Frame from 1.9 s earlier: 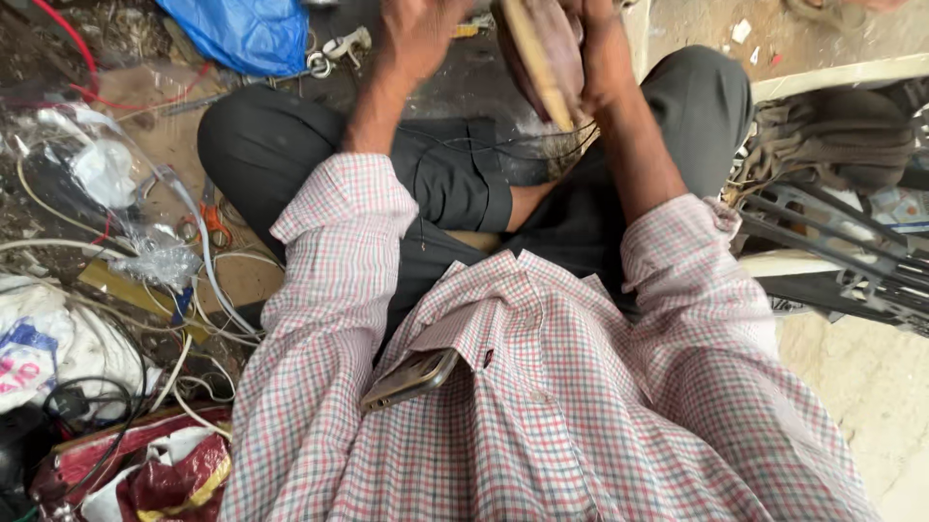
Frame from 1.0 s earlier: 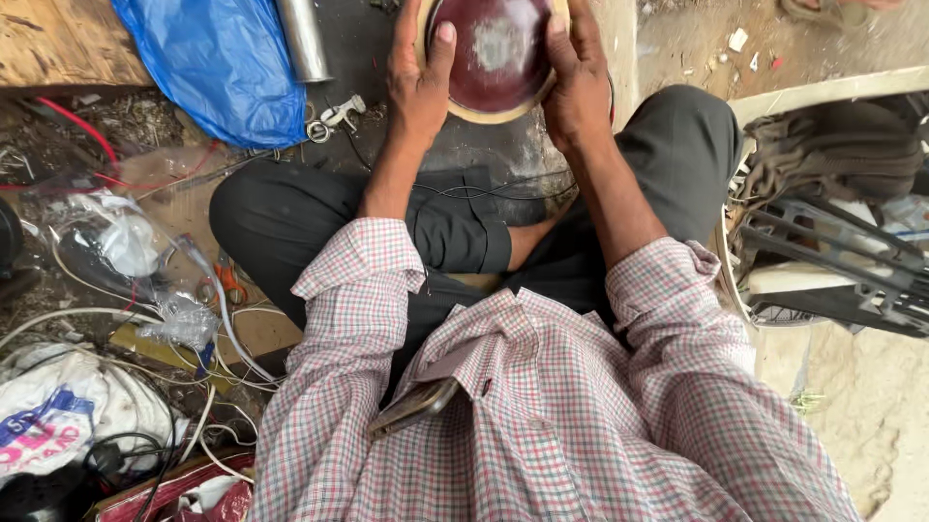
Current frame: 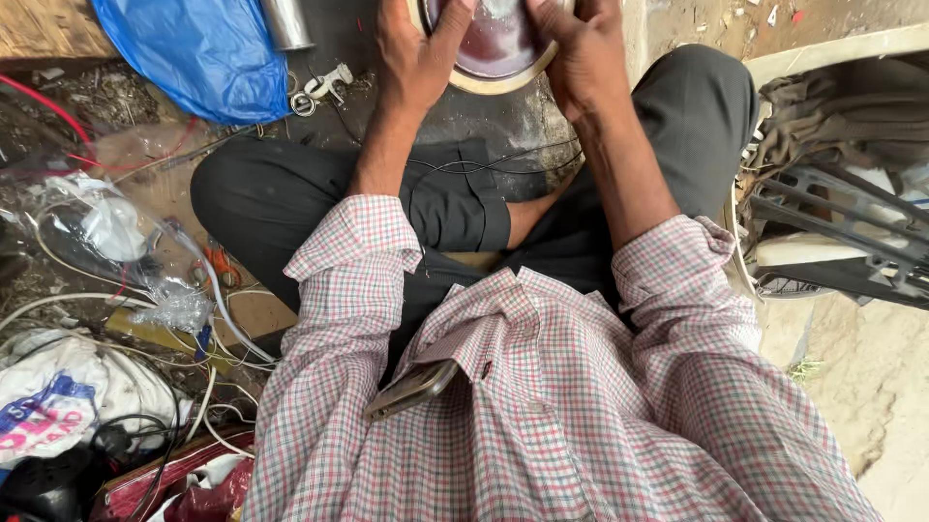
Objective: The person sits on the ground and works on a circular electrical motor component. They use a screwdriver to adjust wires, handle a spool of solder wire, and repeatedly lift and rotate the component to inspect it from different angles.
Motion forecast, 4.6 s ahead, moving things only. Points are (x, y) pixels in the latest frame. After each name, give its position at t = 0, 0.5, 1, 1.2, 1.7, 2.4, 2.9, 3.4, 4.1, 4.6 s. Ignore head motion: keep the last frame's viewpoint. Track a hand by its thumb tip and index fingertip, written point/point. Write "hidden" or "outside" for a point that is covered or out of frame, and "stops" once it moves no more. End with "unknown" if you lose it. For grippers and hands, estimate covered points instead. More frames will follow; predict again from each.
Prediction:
round maroon ceiling fan motor: (488, 29) (490, 28) (490, 32) (495, 46) (511, 55) (493, 94) (497, 85) (502, 188) stops
right hand: outside (530, 0)/outside (648, 3)/(597, 23) (615, 22)/(598, 51) (584, 16)/(573, 6) (546, 60)/(559, 43) (525, 99)/(573, 68) (532, 262)/(588, 234) (532, 247)/(583, 225) (540, 240)/(580, 213)

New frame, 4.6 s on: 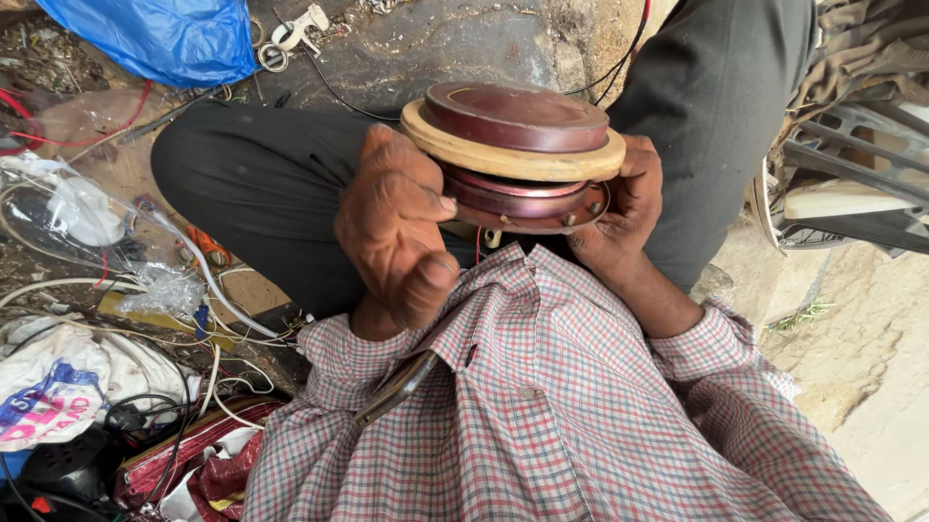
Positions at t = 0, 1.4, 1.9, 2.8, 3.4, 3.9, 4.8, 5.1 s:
round maroon ceiling fan motor: (514, 155) (588, 196) (591, 230) (618, 267) (546, 167) (506, 73) outside outside
left hand: (442, 269)/(440, 214) (692, 343)/(660, 324) (598, 309)/(579, 309) (630, 372)/(632, 351) (490, 161)/(481, 92) (439, 44)/(426, 19) outside outside
right hand: (558, 206)/(604, 172) (555, 187)/(602, 149) (676, 111)/(537, 117) (682, 133)/(564, 180) (678, 125)/(529, 116) (598, 33)/(555, 51) outside outside

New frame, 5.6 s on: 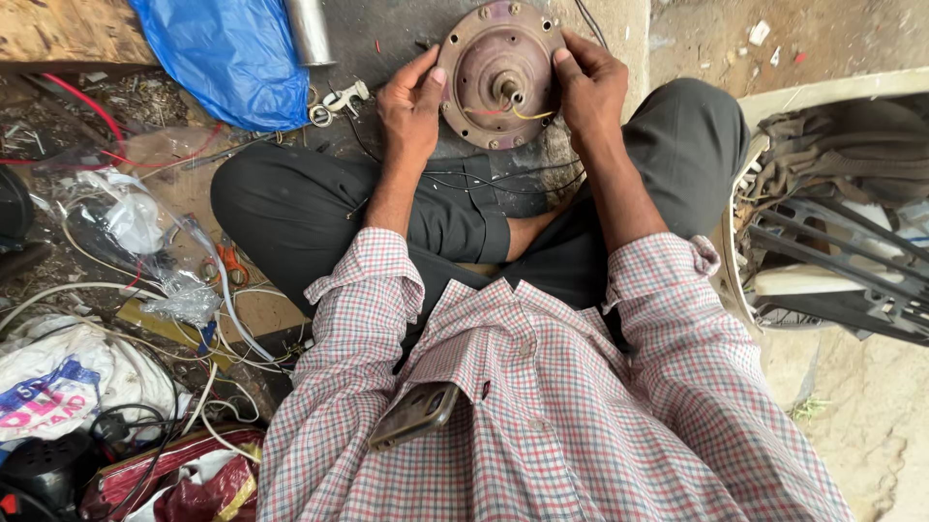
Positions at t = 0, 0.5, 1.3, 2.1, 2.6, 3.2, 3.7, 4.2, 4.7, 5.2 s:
round maroon ceiling fan motor: (502, 75) (498, 75) (488, 166) stops
blue plastic bag: (229, 58) (229, 58) (241, 15) (315, 357) (327, 347) (336, 387) (285, 415) (290, 429) (274, 387) (291, 400)
maroon and brown fan blades: hidden hidden hidden (377, 266) (365, 280) (319, 310) (278, 337) (313, 350) (306, 347) (296, 357)
left hand: (440, 72)/(436, 49) (442, 55)/(421, 30) outside (271, 355)/(247, 338) (317, 322)/(287, 282) (368, 348)/(348, 332) (278, 458)/(269, 398) (315, 473)/(279, 473) (346, 358)/(279, 348) (264, 420)/(229, 395)
right hand: (560, 51)/(560, 31) (559, 43)/(570, 21) (595, 34)/(608, 3) (405, 291)/(389, 262) (393, 290)/(393, 274) (383, 367)/(372, 338) (304, 313)/(325, 294) (362, 329)/(365, 318) (357, 361)/(352, 342) (361, 342)/(357, 325)

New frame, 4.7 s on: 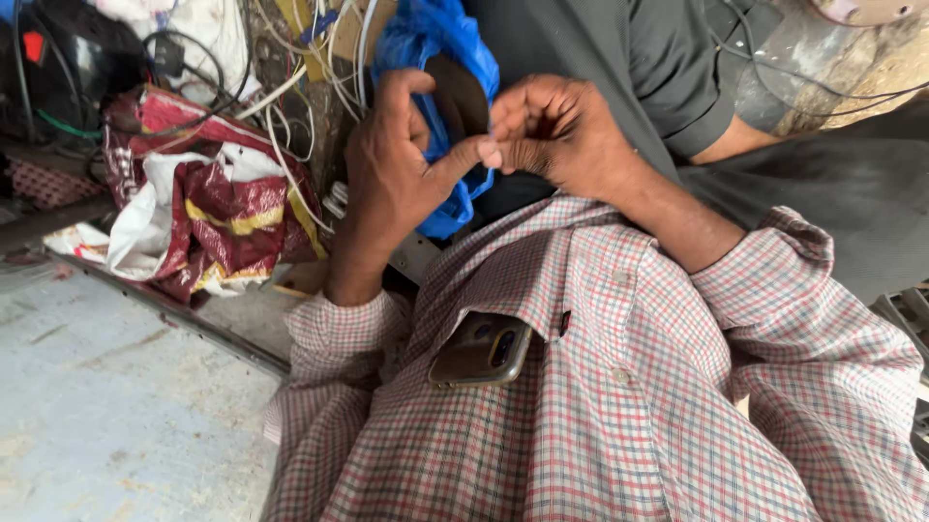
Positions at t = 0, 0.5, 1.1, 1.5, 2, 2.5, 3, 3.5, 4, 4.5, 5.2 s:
blue plastic bag: (436, 101) (426, 138) (412, 149) (414, 150) (428, 132) (430, 140) (420, 88) (402, 110) (412, 96) (447, 87) (468, 66)
maroon and brown fan blades: (456, 99) (431, 106) (419, 143) (425, 98) (444, 80) (443, 87) (422, 81) (379, 90) (360, 99) (462, 74) (543, 69)
left hand: (488, 140)/(432, 77) (354, 152)/(343, 96) (438, 135)/(390, 120) (412, 117)/(378, 116) (452, 112)/(403, 89) (403, 134)/(367, 91) (459, 138)/(408, 97) (420, 139)/(364, 90) (366, 129)/(318, 81) (426, 171)/(391, 134) (229, 156)/(154, 146)
right hand: (492, 153)/(500, 129) (506, 137)/(513, 116) (458, 157)/(466, 131) (477, 115)/(474, 97) (493, 106)/(490, 95) (511, 99)/(507, 94) (471, 125)/(472, 116) (464, 106)/(466, 102) (455, 83)/(478, 23) (496, 25)/(514, 3) (705, 9)/(701, 18)

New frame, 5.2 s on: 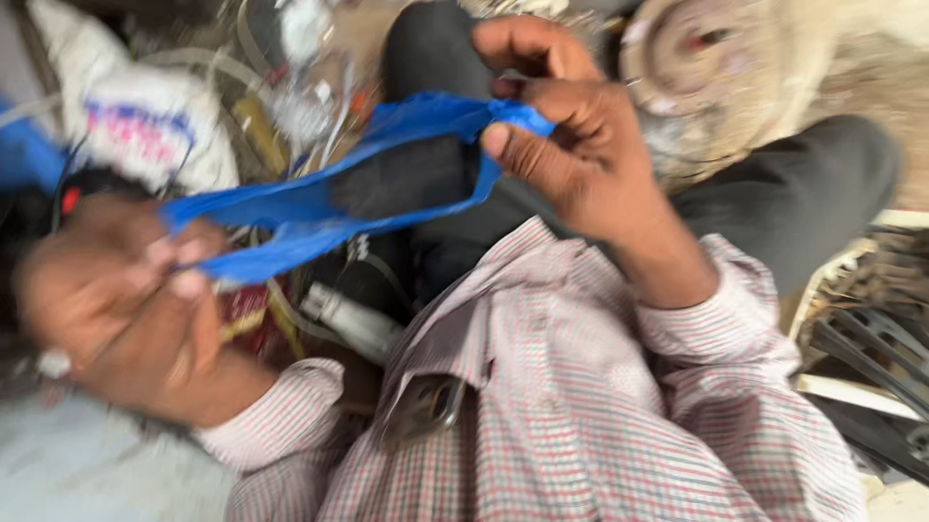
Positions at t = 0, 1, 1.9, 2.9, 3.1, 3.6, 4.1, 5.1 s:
blue plastic bag: (356, 181) (612, 95) (612, 104) (615, 96) (618, 99) (654, 159) (605, 99) (597, 147)
maroon and brown fan blades: (406, 177) (615, 148) (611, 144) (591, 144) (589, 141) outside outside outside
left hand: (196, 259)/(142, 257) (559, 167)/(585, 159) (566, 153)/(562, 153) (554, 130)/(620, 103) (552, 130)/(635, 94) (456, 11)/outside outside (613, 82)/outside
right hand: (492, 132)/(498, 137) (682, 197)/(662, 200) (693, 207)/(678, 190) (691, 197)/(681, 184) (699, 186)/(692, 177) (691, 162)/(681, 168) (695, 150)/(685, 148) (698, 159)/(695, 163)

